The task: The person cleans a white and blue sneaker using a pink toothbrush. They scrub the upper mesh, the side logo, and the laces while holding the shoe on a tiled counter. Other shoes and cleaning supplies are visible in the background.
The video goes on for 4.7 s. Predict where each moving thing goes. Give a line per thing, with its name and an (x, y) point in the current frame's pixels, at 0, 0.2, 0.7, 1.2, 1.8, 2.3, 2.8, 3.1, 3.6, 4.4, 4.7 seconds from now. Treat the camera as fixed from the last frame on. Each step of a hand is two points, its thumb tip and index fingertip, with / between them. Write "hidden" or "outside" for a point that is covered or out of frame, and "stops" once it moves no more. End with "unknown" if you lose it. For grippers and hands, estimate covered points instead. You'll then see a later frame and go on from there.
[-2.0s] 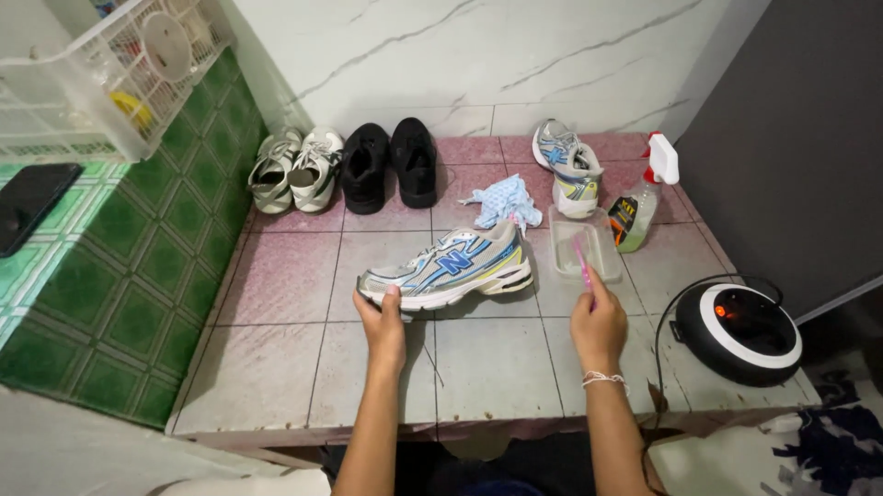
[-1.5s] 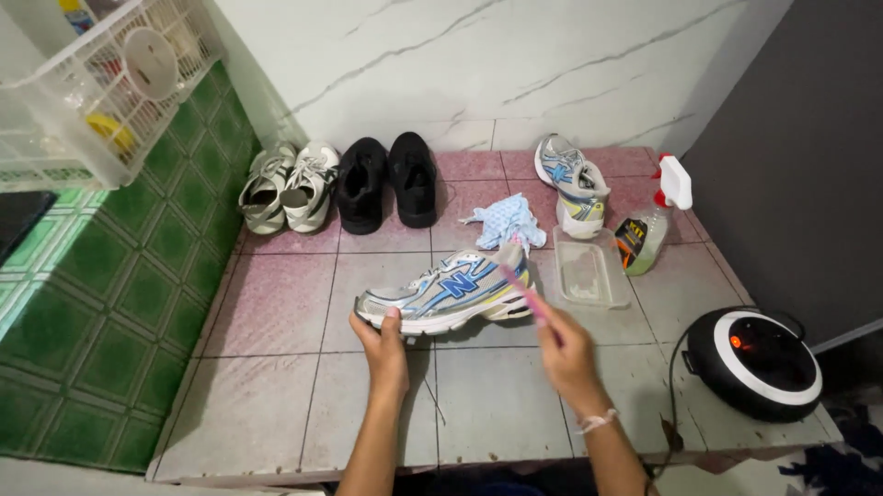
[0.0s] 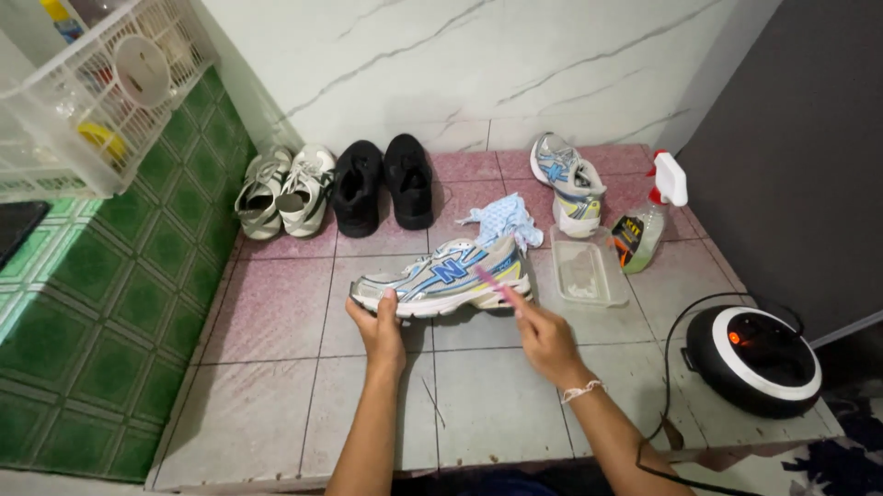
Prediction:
pink toothbrush: (499, 288) (505, 275) (504, 280) (509, 282) (509, 288) (515, 281) (502, 285) (513, 278) (526, 277) (469, 304) (498, 284)
right hand: (523, 316)/(507, 293) (529, 308)/(517, 283) (527, 313)/(517, 291) (529, 312)/(521, 293) (527, 313)/(517, 294) (531, 308)/(522, 280) (522, 310)/(509, 289) (532, 308)/(520, 283) (538, 307)/(530, 282) (494, 332)/(481, 300) (515, 313)/(505, 286)

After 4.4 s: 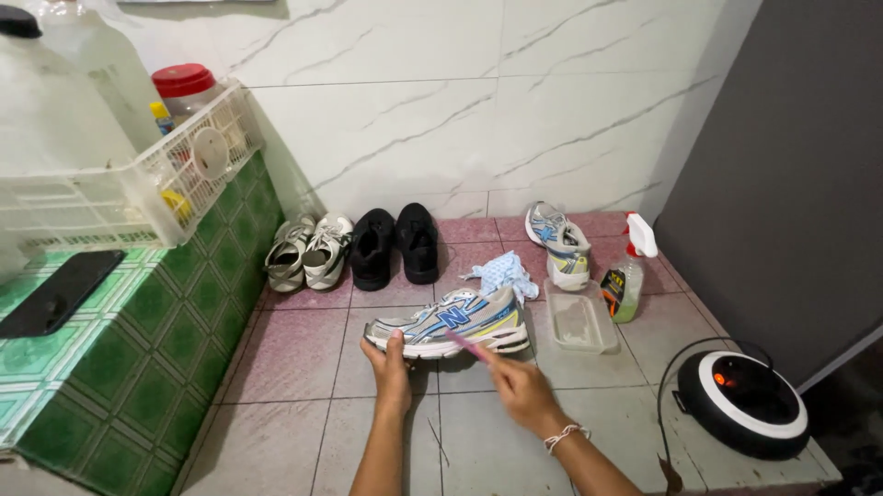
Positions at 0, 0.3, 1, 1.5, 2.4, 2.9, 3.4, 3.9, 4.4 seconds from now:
pink toothbrush: (470, 346) (497, 328) (497, 333) (502, 348) (507, 326) (487, 341) stops
right hand: (494, 372)/(481, 342) (513, 355)/(503, 329) (513, 356)/(504, 338) (512, 363)/(505, 362) (520, 349)/(514, 332) (502, 359)/(491, 349) (497, 364)/(484, 348) (501, 365)/(489, 349) (504, 362)/(492, 344)

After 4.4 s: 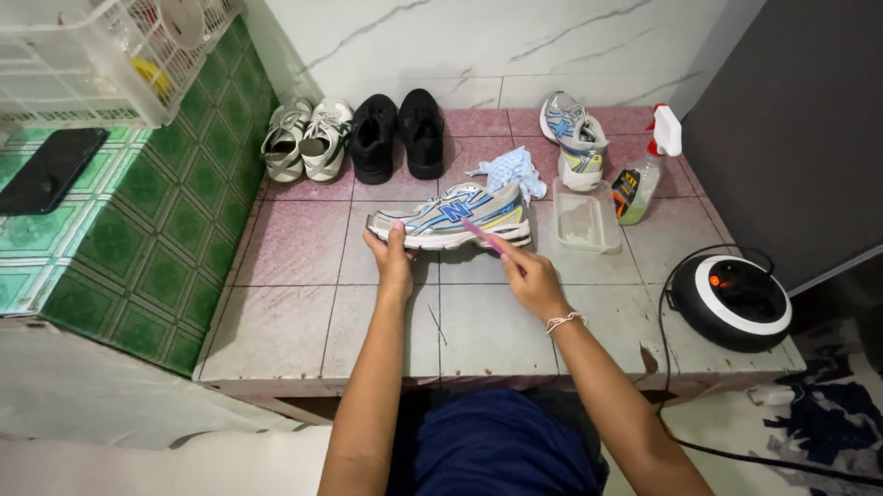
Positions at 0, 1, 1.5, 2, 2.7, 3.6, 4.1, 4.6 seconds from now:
pink toothbrush: (487, 238) (482, 212) (516, 209) (511, 210) (501, 214) (487, 220) (503, 220) (496, 222)
left hand: (401, 217)/(373, 217) (401, 207)/(369, 211) (387, 206)/(360, 205) (385, 206)/(359, 215) (384, 206)/(360, 211) (385, 205)/(362, 211) (384, 204)/(363, 208) (391, 212)/(368, 210)
right hand: (507, 258)/(497, 240) (498, 235)/(486, 216) (522, 227)/(512, 209) (519, 229)/(511, 210) (513, 235)/(504, 223) (501, 241)/(492, 233) (515, 239)/(505, 222) (511, 243)/(499, 225)

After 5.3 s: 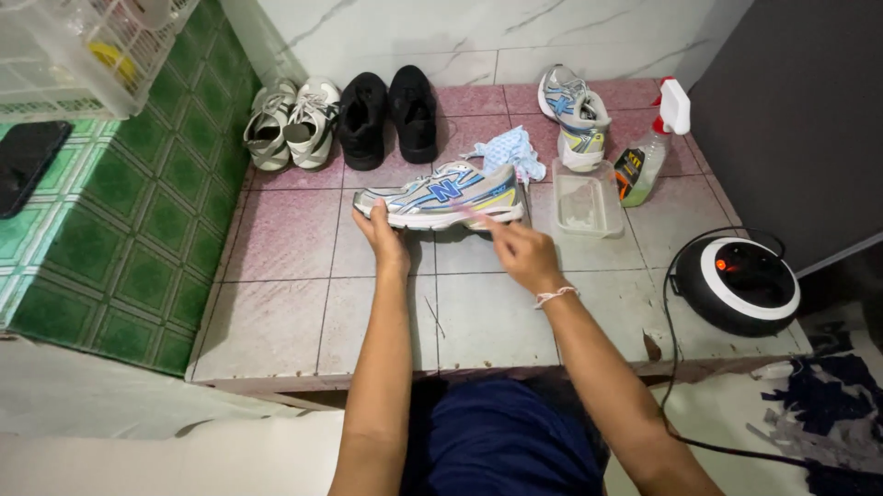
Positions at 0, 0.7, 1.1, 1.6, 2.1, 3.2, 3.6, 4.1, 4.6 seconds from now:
pink toothbrush: (476, 218) (496, 203) (501, 201) (470, 214) (476, 210) (525, 196) (503, 203) (494, 200) (502, 194)
right hand: (496, 234)/(483, 223) (514, 225)/(501, 207) (512, 221)/(506, 222) (494, 235)/(477, 222) (495, 238)/(482, 220) (529, 213)/(520, 194) (517, 222)/(505, 205) (509, 222)/(499, 212) (517, 218)/(506, 199)

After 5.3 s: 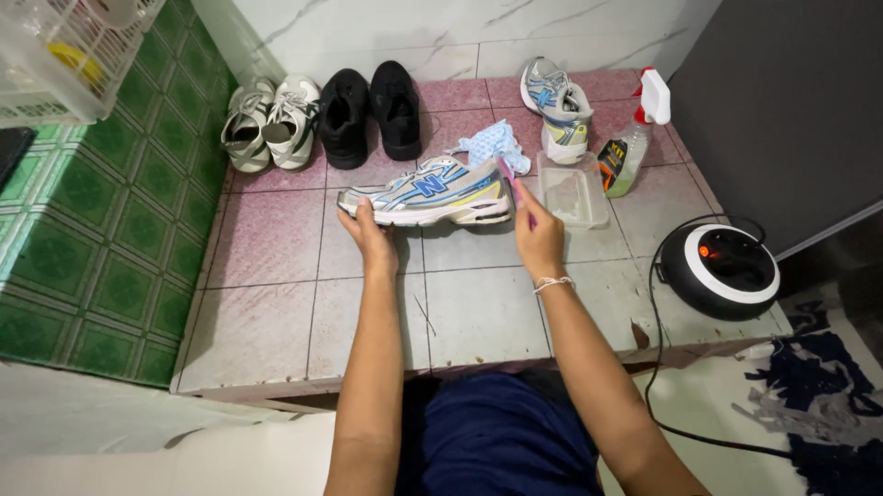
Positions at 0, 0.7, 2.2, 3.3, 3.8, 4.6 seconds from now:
pink toothbrush: (516, 186) (453, 205) (439, 215) (496, 192) (509, 185) (501, 195)
left hand: (361, 190)/(337, 196) (364, 187)/(340, 197) (344, 206)/(348, 193) (340, 198)/(346, 194) (357, 194)/(348, 195) (359, 198)/(351, 196)
right hand: (524, 209)/(517, 185) (476, 228)/(459, 216) (459, 238)/(441, 222) (511, 214)/(500, 194) (522, 210)/(513, 185) (508, 212)/(498, 188)

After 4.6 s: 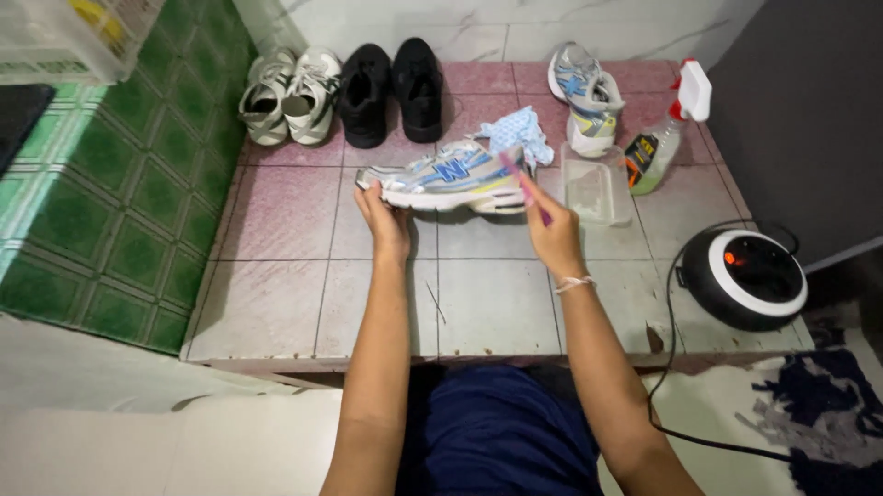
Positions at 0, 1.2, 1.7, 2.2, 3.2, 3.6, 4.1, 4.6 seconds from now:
white and blue sneaker: (446, 179) (446, 182) (447, 183) (448, 179) (454, 196) stops
pink toothbrush: (523, 185) (517, 182) (503, 195) (517, 199) (462, 195) (428, 214) (405, 193) (405, 207)
right hand: (529, 203)/(521, 178) (528, 202)/(522, 180) (514, 212)/(505, 193) (527, 218)/(519, 198) (486, 228)/(470, 202) (455, 243)/(436, 219) (432, 213)/(408, 193) (431, 231)/(408, 205)

